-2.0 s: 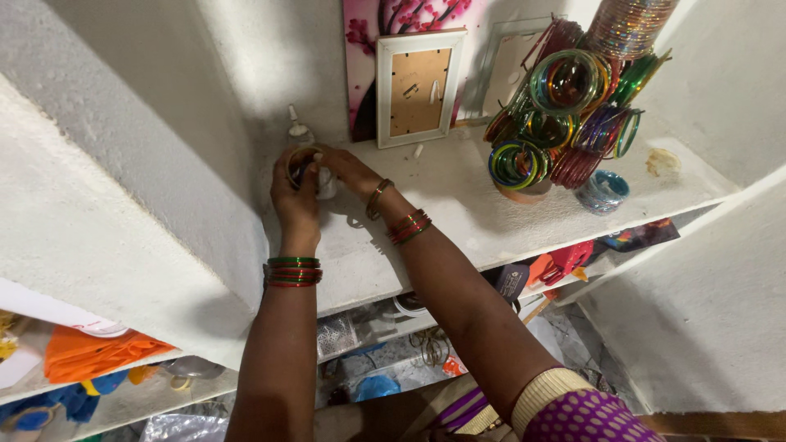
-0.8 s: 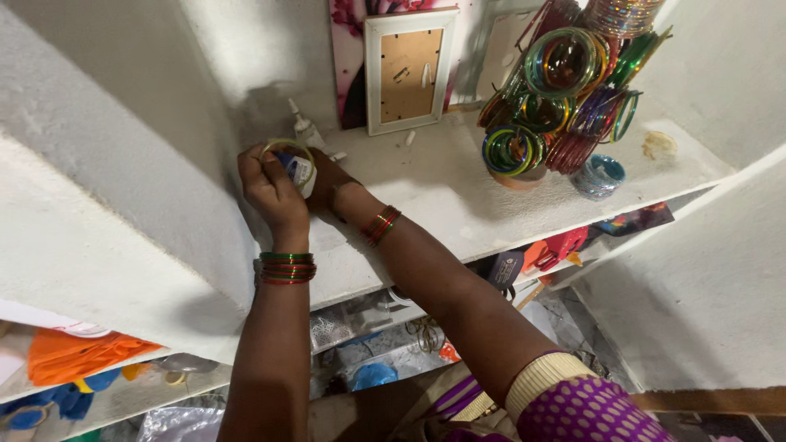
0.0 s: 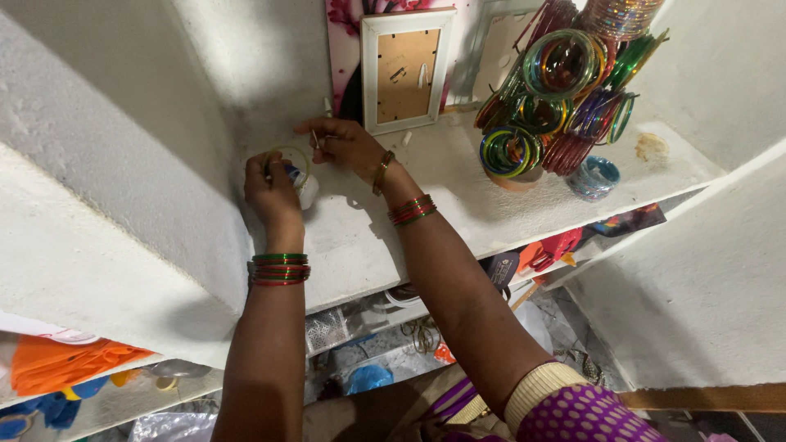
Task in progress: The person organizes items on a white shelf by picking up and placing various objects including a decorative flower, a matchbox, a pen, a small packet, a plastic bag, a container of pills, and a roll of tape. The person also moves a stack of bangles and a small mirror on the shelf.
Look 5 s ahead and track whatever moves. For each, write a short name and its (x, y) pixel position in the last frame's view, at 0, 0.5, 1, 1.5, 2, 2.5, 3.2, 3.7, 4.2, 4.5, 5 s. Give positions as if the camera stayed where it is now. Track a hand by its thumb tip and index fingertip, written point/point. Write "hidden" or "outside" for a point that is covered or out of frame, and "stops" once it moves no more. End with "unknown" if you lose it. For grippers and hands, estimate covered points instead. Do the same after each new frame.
B-7000 glue tube: (329, 126) (331, 135) (329, 128) (303, 133) (311, 161) (388, 198) (388, 189) (485, 209) (510, 214) stops
small white jar with blue lid: (298, 183) (298, 184) (305, 193) (314, 194) (317, 196) (343, 234) (349, 222) (428, 227) (459, 237) (456, 238) (541, 214)
thin yellow-green bangle: (289, 167) (289, 167) (296, 170) (303, 171) (305, 175) (357, 211) (362, 202) (439, 210) (465, 216) (439, 214) (472, 226)
left hand: (274, 159)/(277, 156) (275, 158)/(270, 155) (279, 155)/(287, 162) (294, 150)/(289, 142) (304, 164)/(283, 148) (368, 198)/(370, 179) (357, 186)/(362, 184) (434, 196)/(439, 197) (450, 207)/(456, 209) (425, 210)/(434, 216) (462, 211)/(473, 217)
right hand: (319, 146)/(301, 131) (327, 139)/(326, 132) (322, 147)/(324, 137) (324, 116)/(315, 114) (333, 160)/(337, 159) (393, 209)/(392, 198) (394, 198)/(393, 178) (503, 216)/(507, 204) (500, 244)/(507, 211) (477, 257)/(480, 216) (549, 228)/(568, 213)

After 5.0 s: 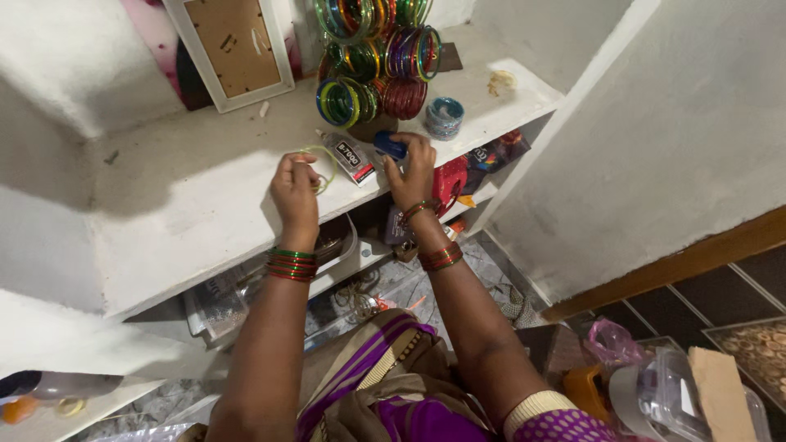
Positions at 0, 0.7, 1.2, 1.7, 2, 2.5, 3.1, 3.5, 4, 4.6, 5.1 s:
thin yellow-green bangle: (314, 169) (278, 158) (287, 184) (288, 183) (291, 181) (279, 167) (280, 170) (277, 162) (343, 86) (337, 98) (340, 100)
small white cap-like piece: (264, 109) (264, 109) (264, 109) (264, 109) (264, 109) (269, 111) (261, 118) (256, 123) (299, 135) (330, 150) (334, 161)
left hand: (299, 156)/(313, 161) (273, 152)/(278, 151) (138, 157)/(116, 140) (153, 150)/(157, 147) (234, 144)/(248, 131) (267, 113)/(268, 92) (272, 110)/(274, 107) (263, 122)/(265, 116) (301, 134)/(307, 128) (322, 142)/(328, 138) (331, 153)/(335, 151)
right hand: (385, 157)/(395, 138) (289, 163)/(279, 141) (292, 167)/(274, 156) (295, 168)/(277, 158) (304, 166)/(287, 155) (296, 151)/(287, 142) (282, 151)/(291, 149) (285, 146)/(286, 141) (360, 85)/(364, 73) (349, 108)/(353, 95) (340, 165)/(335, 141)

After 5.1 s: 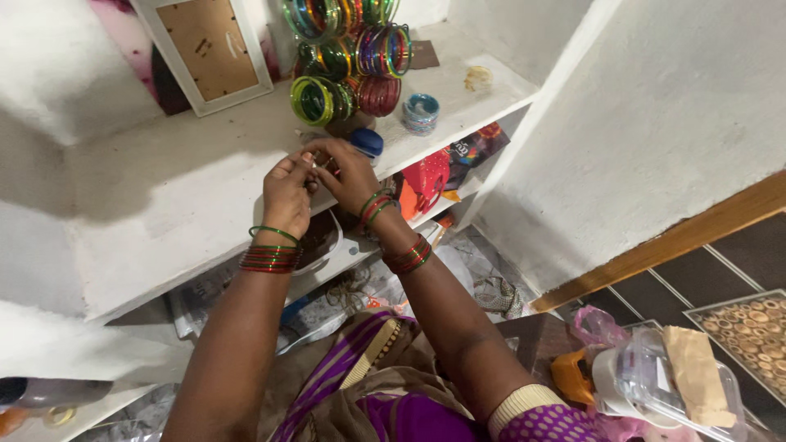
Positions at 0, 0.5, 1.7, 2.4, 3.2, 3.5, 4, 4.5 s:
B-7000 glue tube: (330, 155) (330, 155) (328, 156) (295, 144) (423, 128) (415, 117) (407, 108) (403, 114)
small white cap-like piece: (312, 165) (408, 140) (397, 142) (394, 141) (394, 141) (394, 141) (394, 141) hidden
left hand: (308, 156)/(312, 154) (354, 143)/(373, 142) (326, 161)/(316, 147) (303, 180)/(304, 161) (412, 211)/(422, 184) (406, 206)/(411, 180) (408, 214)/(405, 185) (396, 221)/(387, 189)
right hand: (316, 168)/(310, 144) (403, 146)/(405, 131) (396, 151)/(397, 136) (353, 176)/(351, 158) (428, 146)/(434, 120) (420, 144)/(428, 113) (419, 139)/(419, 106) (405, 152)/(408, 129)

